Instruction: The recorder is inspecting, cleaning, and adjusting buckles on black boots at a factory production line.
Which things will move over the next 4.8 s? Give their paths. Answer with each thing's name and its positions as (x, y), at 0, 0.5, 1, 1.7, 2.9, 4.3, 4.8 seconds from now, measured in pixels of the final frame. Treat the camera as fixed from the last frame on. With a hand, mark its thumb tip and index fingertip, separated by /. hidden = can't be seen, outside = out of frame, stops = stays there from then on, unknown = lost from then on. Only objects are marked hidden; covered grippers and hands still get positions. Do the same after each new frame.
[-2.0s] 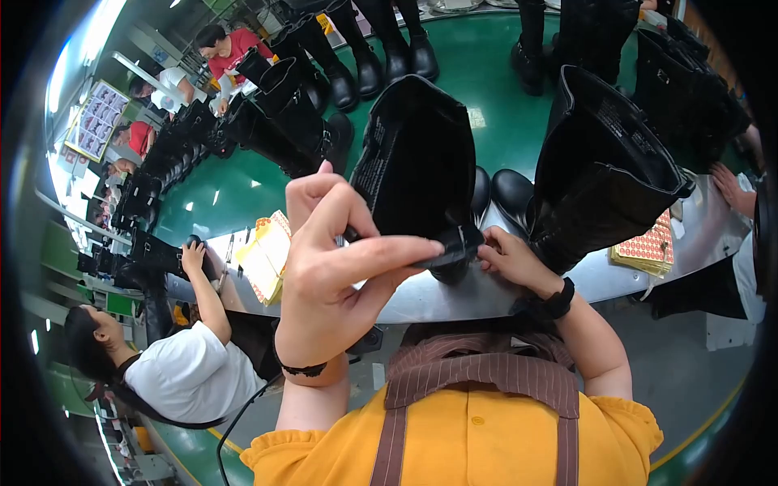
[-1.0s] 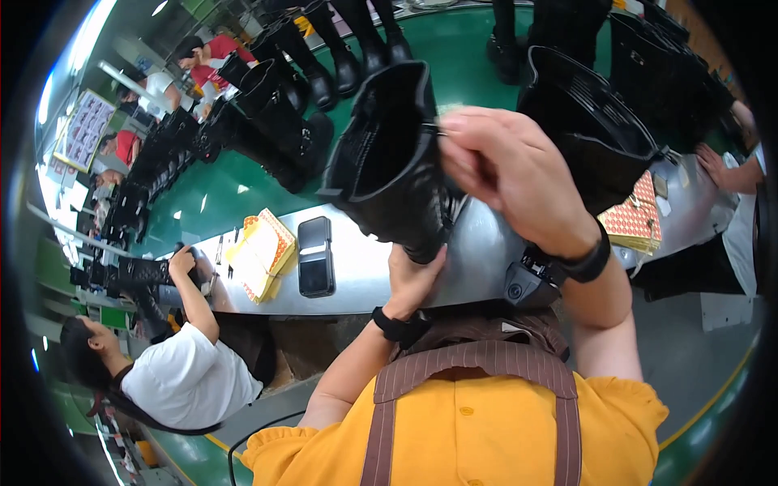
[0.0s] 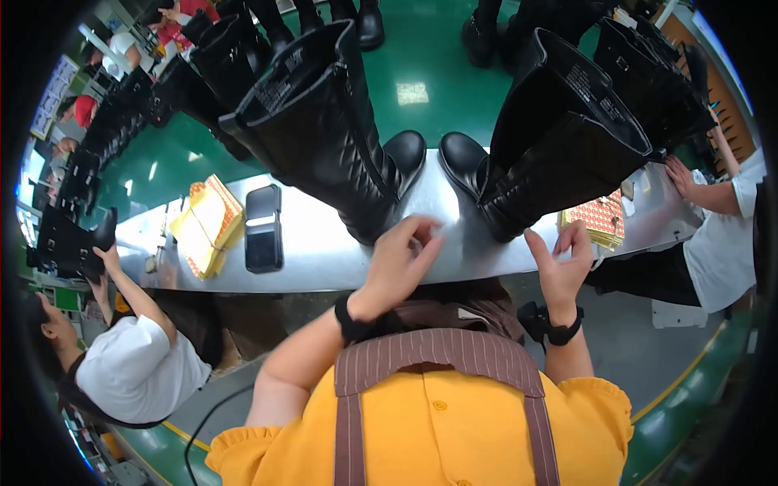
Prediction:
tall black buckled boot: (331, 146) (331, 146) (331, 146) (331, 146) (331, 146) (407, 239) (415, 154)
tall black buckled boot: (547, 152) (549, 140) (551, 150) (545, 159) (529, 135) (526, 240) (508, 179)
left hand: (437, 243)/(431, 230) (487, 205)/(489, 223) (494, 212)/(494, 234) (488, 165)/(501, 204) (474, 217)/(470, 230) (432, 199)/(386, 159) (402, 231)/(401, 187)
right hand: (523, 234)/(555, 242) (504, 220)/(516, 200) (504, 230)/(514, 211) (494, 241)/(507, 202) (491, 226)/(512, 189) (450, 221)/(480, 170) (484, 229)/(487, 186)

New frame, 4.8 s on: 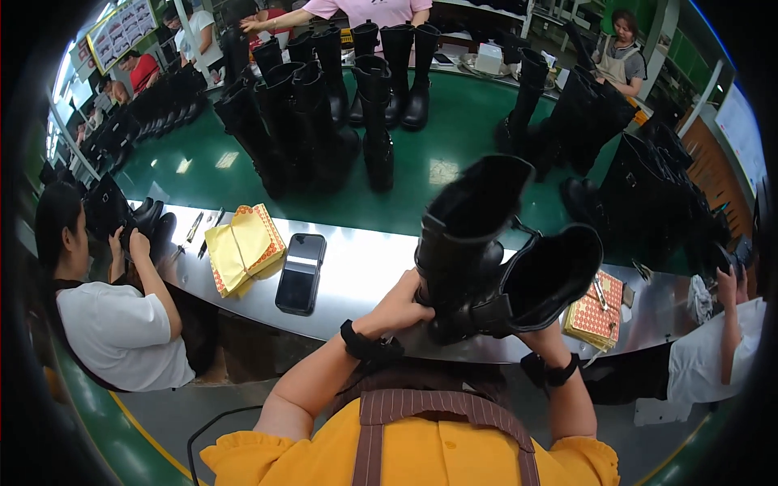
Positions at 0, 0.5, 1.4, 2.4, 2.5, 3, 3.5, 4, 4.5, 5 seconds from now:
tall black buckled boot: (462, 249) (484, 157) (463, 88) stops
tall black buckled boot: (535, 286) (512, 183) (435, 82) stops
tall black buckled boot: hidden hidden (551, 118) (518, 113) (515, 137) (430, 206) (414, 212) (394, 254) (422, 284) (500, 325)
tall black buckled boot: hidden hidden (582, 120) (550, 125) (556, 148) (562, 256) (563, 253) (564, 292) (492, 300) (549, 242)
left hand: (431, 310)/(437, 271) (394, 232)/(391, 207) (404, 246)/(406, 237) (430, 247)/(415, 214) (477, 282)/(438, 200) (456, 310)/(443, 257) (444, 311)/(430, 283) (444, 304)/(460, 288) (454, 302)/(459, 293) (446, 274)/(443, 227)
right hand: (501, 321)/(511, 286) (472, 205)/(487, 175) (451, 175)/(452, 155) (549, 85)/(568, 69) (560, 116)/(580, 95) (494, 335)/(544, 273) (499, 320)/(510, 295) (532, 320)/(511, 300) (494, 299)/(524, 261) (527, 262)/(509, 247)

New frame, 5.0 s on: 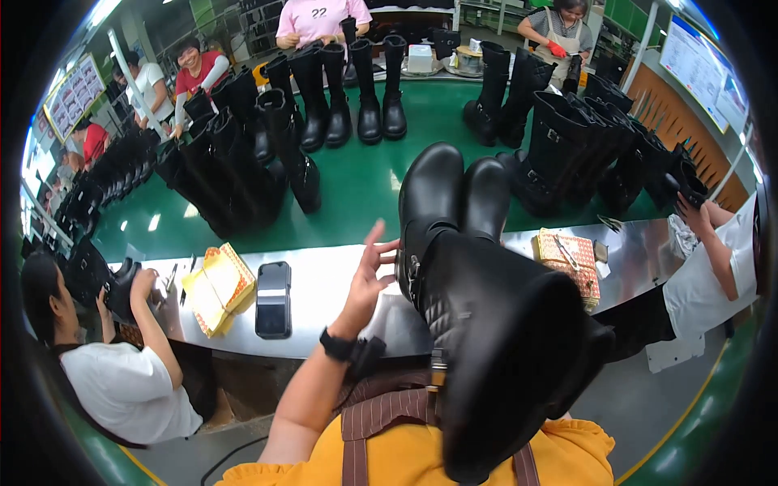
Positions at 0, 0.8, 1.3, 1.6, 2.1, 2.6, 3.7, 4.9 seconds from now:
tall black buckled boot: (474, 310) (499, 219) (440, 206) (403, 190) (361, 175) (342, 184) (344, 181) (339, 170)
tall black buckled boot: (498, 219) (540, 283) (528, 254) (511, 250) stops
small cleaning brush: hidden hidden hidden hidden hidden (496, 314) (265, 255) (323, 275)
left hand: (399, 272)/(388, 229) (377, 245)/(371, 224) (387, 268)/(425, 264) (363, 261)/(399, 258) (308, 239)/(329, 221) (325, 245)/(249, 244) (324, 266)/(249, 252) (253, 241)/(254, 221)
right hand: (482, 243)/(463, 234) (499, 263)/(474, 263) (497, 259)/(491, 250) (553, 264)/(552, 263) (599, 246)/(608, 247) (505, 315)/(523, 280) (274, 257)/(298, 246) (330, 274)/(356, 273)

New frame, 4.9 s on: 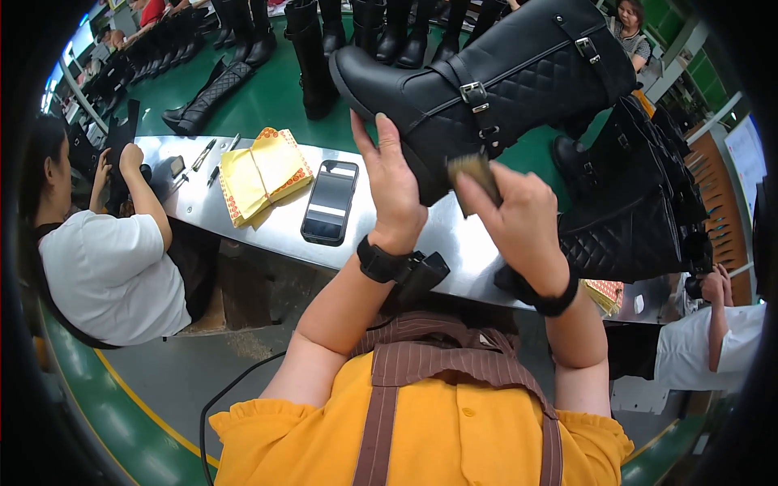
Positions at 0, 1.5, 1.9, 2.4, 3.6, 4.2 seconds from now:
tall black buckled boot: (486, 91) (504, 168) (526, 133) (594, 161) (511, 42) (521, 36)
tall black buckled boot: (608, 237) (559, 197) (530, 183) (566, 216) (484, 42) (500, 24)
small cleaning brush: (472, 180) (616, 267) stops
left hand: (377, 120)/(365, 104) (471, 233)/(460, 195) (521, 232)/(488, 185) (521, 221)/(528, 178) (425, 180)/(429, 180) (426, 186)/(429, 187)
right hand: (465, 184)/(486, 193) (506, 278)/(545, 231) (495, 288)/(536, 239) (554, 251)/(556, 212) (469, 90)/(493, 77) (506, 48)/(521, 32)

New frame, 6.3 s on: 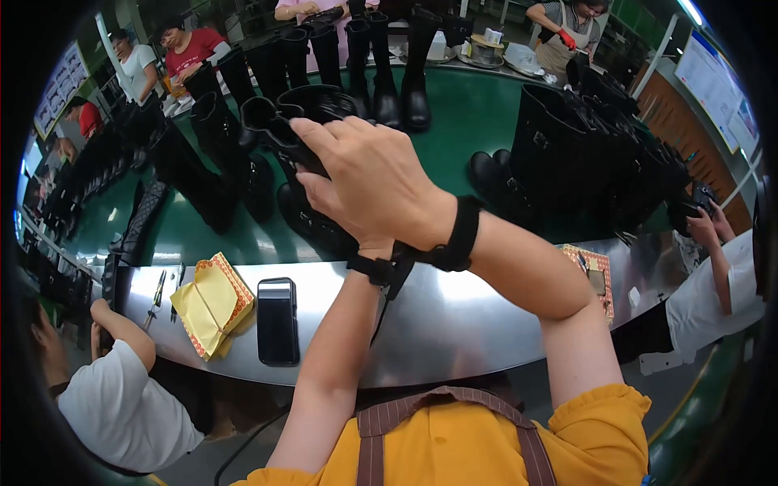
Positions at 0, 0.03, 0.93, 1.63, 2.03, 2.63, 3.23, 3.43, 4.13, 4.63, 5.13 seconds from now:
tall black buckled boot: (418, 70) (418, 70) (409, 85) (407, 83) (328, 112) stops
tall black buckled boot: (298, 170) (297, 169) (238, 168) (241, 152) (257, 163) (321, 265) (333, 253) (329, 268) (360, 300) (297, 332) (526, 316)
tall black buckled boot: (326, 115) (324, 106) (297, 185) (297, 182) (318, 166) (539, 228) (556, 251) (549, 262) (542, 284) (393, 312) (503, 210)
left hand: (392, 165)/(321, 150) (382, 163)/(314, 152) (320, 186)/(282, 186) (317, 183)/(283, 183) (330, 168)/(278, 156) (334, 320)/(324, 279) (407, 338)/(391, 314) (405, 337)/(399, 312) (411, 343)/(436, 320) (442, 339)/(435, 311) (452, 369)/(457, 314)
right hand: (321, 164)/(319, 125) (314, 172)/(308, 129) (402, 131)/(426, 120) (420, 133)/(421, 125) (402, 269)/(395, 175) (514, 303)/(515, 288) (504, 347)/(509, 317) (507, 332)/(509, 311) (512, 344)/(497, 325) (481, 343)/(496, 275) (506, 274)/(480, 275)

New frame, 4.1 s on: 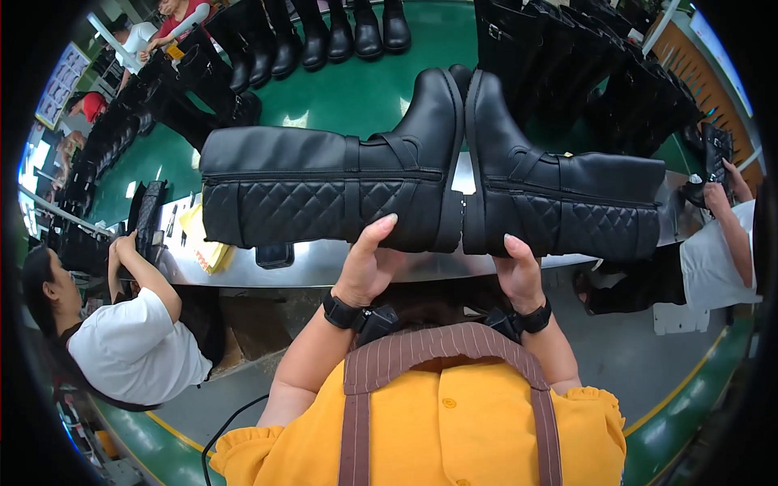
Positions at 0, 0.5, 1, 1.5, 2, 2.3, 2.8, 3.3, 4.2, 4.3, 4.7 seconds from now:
tall black buckled boot: (346, 188) (288, 229) (526, 220) (533, 216) (374, 110) (377, 121) (379, 120) (376, 101) (451, 219) (450, 223) (309, 82)
tall black buckled boot: (547, 194) (390, 216) (504, 119) (511, 137) (493, 108) (478, 122) (472, 115) (468, 98) (492, 251) (489, 263) (361, 74)
left hand: (389, 219)/(420, 203) (429, 227)/(425, 203) (438, 259)/(435, 186) (378, 180)/(419, 171) (343, 197)/(376, 181) (336, 201)/(369, 184) (344, 205)/(361, 189) (347, 208)/(370, 191) (389, 225)/(410, 220) (385, 226)/(411, 221) (307, 179)/(355, 164)
right hand: (508, 240)/(491, 220) (471, 234)/(484, 161) (503, 172)/(475, 172) (511, 192)/(480, 187) (524, 204)/(489, 193) (521, 200)/(491, 193) (515, 203)/(488, 192) (507, 203)/(479, 196) (534, 71)/outside (521, 101)/(466, 25) outside

